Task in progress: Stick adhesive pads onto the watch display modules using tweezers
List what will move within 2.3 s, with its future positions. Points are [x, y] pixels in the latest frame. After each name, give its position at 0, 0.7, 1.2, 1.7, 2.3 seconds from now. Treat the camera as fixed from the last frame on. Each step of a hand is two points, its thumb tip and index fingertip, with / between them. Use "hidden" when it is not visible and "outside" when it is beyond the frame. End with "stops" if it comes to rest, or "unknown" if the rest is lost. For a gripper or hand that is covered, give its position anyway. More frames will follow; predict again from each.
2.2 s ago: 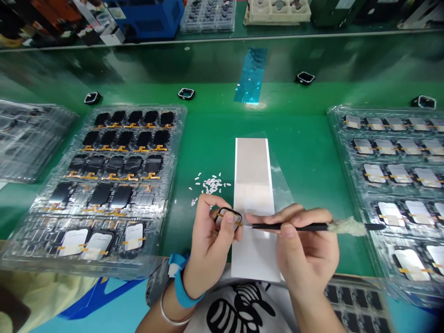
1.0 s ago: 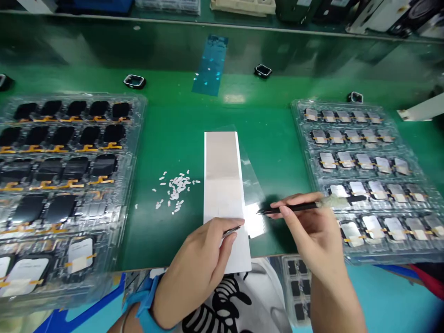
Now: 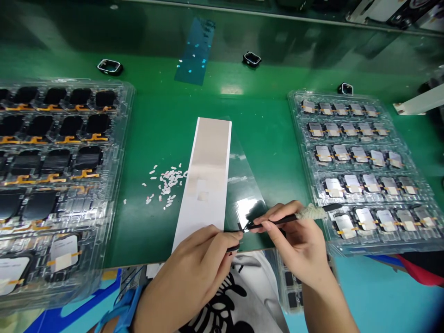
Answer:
black tweezers with taped handle: [293, 217] [314, 237] [284, 231] [279, 232] [277, 238]
watch display module with orange cable: [232, 247] [218, 221] [208, 208] [207, 203] [207, 201]
left hand: [226, 250]/[241, 245] [226, 222]/[239, 208] [211, 209]/[223, 180] [208, 210]/[217, 174] [205, 208]/[217, 173]
right hand: [265, 224]/[267, 221] [274, 224]/[292, 231] [250, 214]/[261, 222] [241, 215]/[255, 222] [237, 217]/[253, 222]

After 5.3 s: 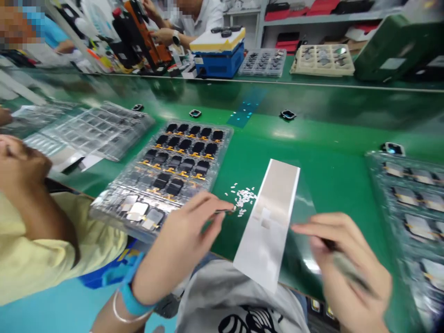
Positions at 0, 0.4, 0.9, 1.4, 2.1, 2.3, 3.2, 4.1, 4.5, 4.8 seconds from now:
black tweezers with taped handle: hidden [287, 253] [271, 250] [272, 195] [297, 218] [298, 218] [328, 230] [344, 248] stops
watch display module with orange cable: [223, 210] [260, 213] [254, 212] [246, 211] [250, 213] [253, 215] [268, 252] [271, 222] stops
left hand: [214, 208]/[225, 203] [264, 214]/[267, 215] [260, 215]/[263, 216] [250, 210]/[249, 212] [251, 215]/[251, 216] [252, 214]/[253, 218] [265, 262]/[276, 259] [263, 216]/[267, 219] stops

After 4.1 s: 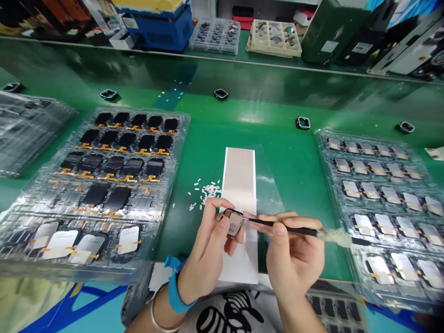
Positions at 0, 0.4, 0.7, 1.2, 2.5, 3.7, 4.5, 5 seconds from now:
black tweezers with taped handle: [302, 230] [301, 229] [302, 229] [307, 231] [317, 240] [312, 251] stops
watch display module with orange cable: [233, 222] [234, 221] [233, 221] [229, 219] hidden [241, 217] [242, 213] [242, 212]
left hand: [227, 213]/[233, 214] [229, 214]/[235, 214] [230, 213]/[234, 214] [239, 214]/[229, 216] [262, 272]/[270, 270] [245, 222]/[254, 192] stops
right hand: [278, 223]/[284, 226] [276, 222]/[285, 224] [275, 221]/[284, 223] [283, 222]/[292, 224] [285, 245]/[291, 241] [268, 230]/[290, 238] [264, 229]/[292, 235] [264, 229]/[291, 234]

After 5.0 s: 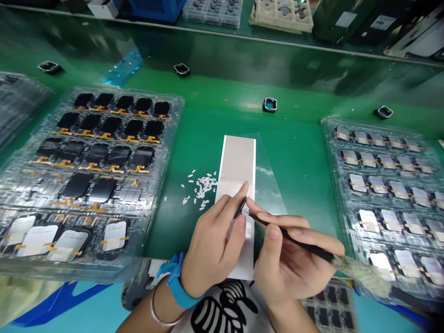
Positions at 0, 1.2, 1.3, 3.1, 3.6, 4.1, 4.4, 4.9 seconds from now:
black tweezers with taped handle: [319, 252] [322, 252] [321, 253] [293, 240] [249, 206] [231, 236] [222, 223] [235, 231]
watch display module with orange cable: [240, 207] [240, 210] [239, 211] [127, 199] stops
watch display module with orange cable: [102, 190] [102, 190] [102, 190] [93, 180] [206, 202] [166, 188] [165, 189] [196, 206]
left hand: [242, 215]/[252, 183] [242, 214]/[254, 185] [241, 214]/[254, 183] [97, 189]/[106, 185] [199, 200]/[190, 210] [172, 187]/[177, 187] [172, 188]/[175, 189] [207, 205]/[203, 198]
right hand: [263, 227]/[297, 237] [270, 226]/[301, 238] [267, 226]/[297, 238] [256, 225]/[279, 232] [213, 204]/[220, 206] [227, 207]/[212, 203] [235, 208]/[212, 205] [218, 202]/[219, 186]

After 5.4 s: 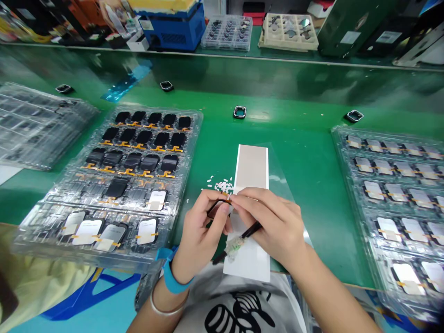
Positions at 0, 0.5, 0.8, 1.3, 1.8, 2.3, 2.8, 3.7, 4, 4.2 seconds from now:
black tweezers with taped handle: [248, 232] [250, 222] [251, 187] [260, 188] [254, 200] [253, 199] [253, 191] [285, 206] [327, 209] [330, 213]
watch display module with orange cable: [219, 207] [220, 208] [216, 209] [215, 208] [217, 206] [217, 206] [221, 206] [248, 248] [235, 218] [243, 217]
left hand: [228, 204]/[230, 204] [229, 207]/[232, 205] [216, 203]/[217, 204] [221, 205]/[222, 203] [218, 203]/[219, 203] [219, 202]/[220, 202] [225, 205]/[221, 201] [250, 251]/[259, 247] [242, 216]/[244, 219] [238, 207]/[254, 215]
right hand: [242, 205]/[230, 201] [242, 196]/[234, 198] [223, 196]/[228, 200] [222, 206]/[228, 210] [226, 203]/[229, 211] [228, 203]/[229, 211] [239, 196]/[234, 202] [262, 206]/[266, 207] [304, 201]/[311, 203] [305, 203]/[314, 205]

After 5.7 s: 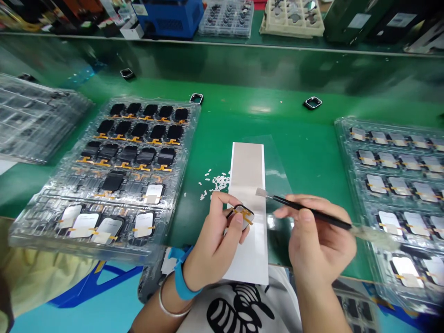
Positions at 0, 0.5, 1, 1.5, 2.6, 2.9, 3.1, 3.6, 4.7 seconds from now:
black tweezers with taped handle: [333, 220] [290, 239] [291, 235] [281, 230] [345, 211] [316, 211] [303, 217] [303, 217] [340, 239]
watch display module with orange cable: [240, 216] [249, 215] [251, 213] [246, 207] [237, 213] [234, 209] [233, 210] [234, 211] [269, 241]
small beige adhesive pad: [261, 192] [252, 186] [257, 185] [250, 186] [267, 195] [246, 203] [237, 211] [237, 212] hidden
left hand: [239, 211]/[240, 212] [247, 213]/[251, 217] [252, 222]/[252, 219] [250, 210]/[250, 213] [240, 204]/[238, 198] [232, 201]/[233, 201] [228, 202]/[231, 199] [230, 202]/[236, 204] [275, 245]/[280, 248]
right hand: [300, 210]/[303, 207] [256, 220]/[261, 223] [259, 219]/[262, 220] [256, 216]/[257, 216] [309, 200]/[317, 194] [287, 205]/[296, 208] [275, 209]/[285, 212] [274, 208]/[287, 211] [306, 239]/[315, 236]

